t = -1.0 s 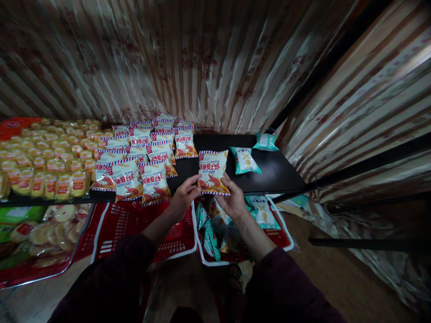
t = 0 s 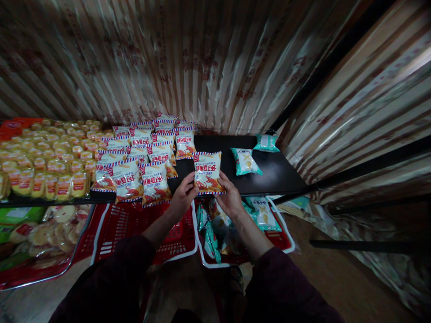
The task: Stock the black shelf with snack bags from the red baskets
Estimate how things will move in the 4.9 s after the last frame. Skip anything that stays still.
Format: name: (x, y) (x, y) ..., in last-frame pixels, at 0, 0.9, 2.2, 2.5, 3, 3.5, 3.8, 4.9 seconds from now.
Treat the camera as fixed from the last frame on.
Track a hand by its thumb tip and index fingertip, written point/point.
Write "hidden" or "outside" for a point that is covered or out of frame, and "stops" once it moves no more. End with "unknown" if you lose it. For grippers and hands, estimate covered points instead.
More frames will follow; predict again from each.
white and orange snack bag with striped edges: (207, 172) (202, 164) (188, 150) (187, 150) (186, 150) (186, 148) (186, 151) (187, 154)
left hand: (201, 188)/(198, 173) (197, 180)/(194, 166) (189, 166)/(186, 154) (191, 166)/(185, 155) (189, 162)/(185, 154) (189, 162)/(184, 155) (187, 166)/(186, 155) (229, 260)/(229, 238)
right hand: (217, 180)/(215, 169) (207, 170)/(207, 162) (193, 158)/(198, 148) (192, 160)/(198, 149) (190, 161)/(194, 149) (190, 162)/(196, 151) (194, 165)/(199, 153) (233, 224)/(232, 227)

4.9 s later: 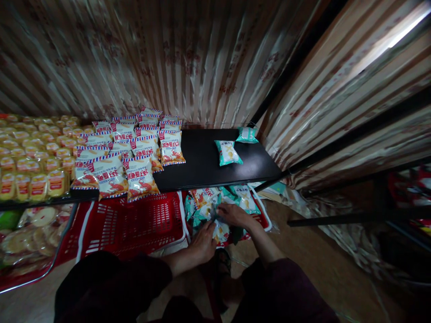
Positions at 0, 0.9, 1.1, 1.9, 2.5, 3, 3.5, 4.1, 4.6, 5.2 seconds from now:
white and orange snack bag with striped edges: (220, 230) (215, 220) (210, 218) (202, 212) (202, 215) (200, 213) (201, 209) (201, 207) (196, 197) (197, 198)
left hand: (214, 242)/(215, 224) (203, 225)/(209, 217) (196, 219)/(202, 214) (191, 218)/(192, 211) (200, 221)/(198, 213) (200, 221)/(200, 212) (199, 218)/(200, 212) (198, 215)/(199, 213) (192, 208)/(193, 204) (193, 210)/(193, 205)
right hand: (218, 210)/(218, 214) (215, 193)/(215, 205) (212, 190)/(211, 202) (207, 193)/(206, 199) (202, 197)/(202, 201) (199, 193)/(199, 198) (201, 189)/(201, 193) (203, 186)/(203, 190) (208, 178)/(202, 181) (205, 183)/(203, 189)

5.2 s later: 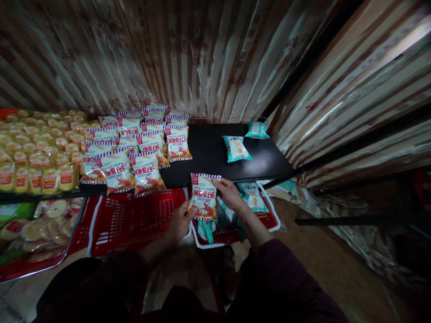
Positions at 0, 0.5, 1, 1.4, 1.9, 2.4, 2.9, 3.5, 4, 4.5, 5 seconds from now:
white and orange snack bag with striped edges: (204, 196) (201, 190) (201, 191) (201, 189) (198, 190) (196, 192) (190, 194) (198, 202) (200, 203) (201, 207) (202, 209)
left hand: (200, 207)/(200, 202) (197, 202)/(198, 198) (195, 203)/(187, 186) (191, 201)/(189, 187) (189, 200)/(189, 186) (196, 198)/(192, 182) (197, 198)/(192, 185) (199, 208)/(197, 191) (202, 212)/(201, 196) (196, 197)/(198, 195) (191, 193)/(195, 201)
right hand: (212, 181)/(210, 187) (213, 181)/(205, 183) (210, 186)/(203, 182) (213, 184)/(207, 181) (207, 187)/(204, 181) (205, 189)/(203, 182) (197, 194)/(201, 180) (206, 180)/(202, 183) (207, 178)/(205, 185) (205, 180)/(208, 192) (206, 180)/(212, 194)

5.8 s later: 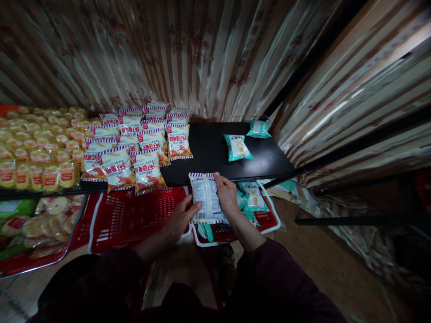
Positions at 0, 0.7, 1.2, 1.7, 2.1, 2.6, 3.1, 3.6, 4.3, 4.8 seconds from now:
white and orange snack bag with striped edges: (207, 198) (193, 183) (194, 181) (199, 182) (197, 174) (195, 173) (193, 171) (189, 162) (184, 152) (181, 152)
left hand: (202, 203)/(204, 195) (192, 190)/(192, 182) (186, 189)/(189, 179) (189, 191)/(189, 176) (190, 192)/(191, 176) (191, 193)/(192, 176) (188, 192)/(189, 174) (183, 183)/(184, 165) (181, 170)/(180, 155) (181, 171)/(179, 154)
right hand: (216, 173)/(215, 186) (205, 184)/(203, 176) (209, 184)/(202, 177) (214, 189)/(205, 172) (203, 195)/(203, 171) (203, 186)/(202, 170) (203, 181)/(201, 168) (197, 171)/(198, 160) (191, 160)/(192, 150) (189, 159)/(190, 150)

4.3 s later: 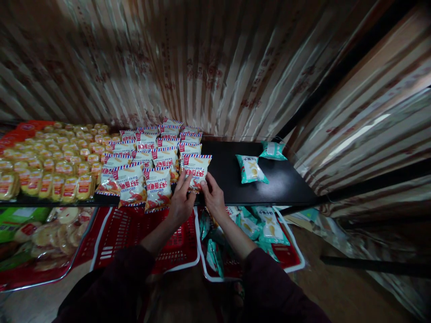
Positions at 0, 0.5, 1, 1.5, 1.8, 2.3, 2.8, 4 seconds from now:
left hand: (192, 191)/(192, 175) (191, 192)/(191, 173) (191, 193)/(189, 173) (193, 196)/(188, 176) (192, 196)/(188, 176) (192, 196)/(187, 175) (192, 195)/(186, 174) (193, 204)/(195, 184)
right hand: (202, 181)/(204, 170) (201, 180)/(201, 170) (200, 178)/(200, 168) (199, 177)/(203, 166) (199, 173)/(203, 162) (198, 173)/(200, 164) (198, 174)/(200, 164) (203, 189)/(201, 178)

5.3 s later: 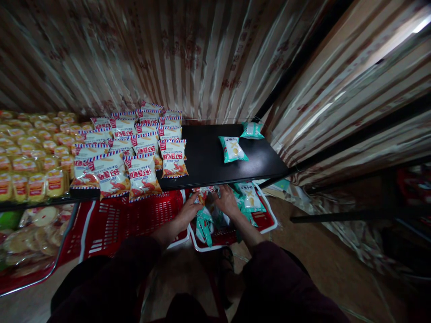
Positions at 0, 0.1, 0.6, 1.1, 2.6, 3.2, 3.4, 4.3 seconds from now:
white and orange snack bag with striped edges: (205, 194) (205, 194) (209, 206) (209, 214) (198, 198) (188, 192) (190, 190) (199, 210)
left hand: (202, 207)/(202, 191) (202, 207)/(203, 191) (203, 207)/(202, 198) (201, 217)/(205, 208) unknown
right hand: (215, 192)/(215, 184) (213, 191)/(212, 185) (214, 194)/(217, 195) (207, 209)/(211, 207) (208, 192)/(200, 179) (202, 172)/(202, 173) (205, 166)/(206, 169) (193, 180)/(197, 183)

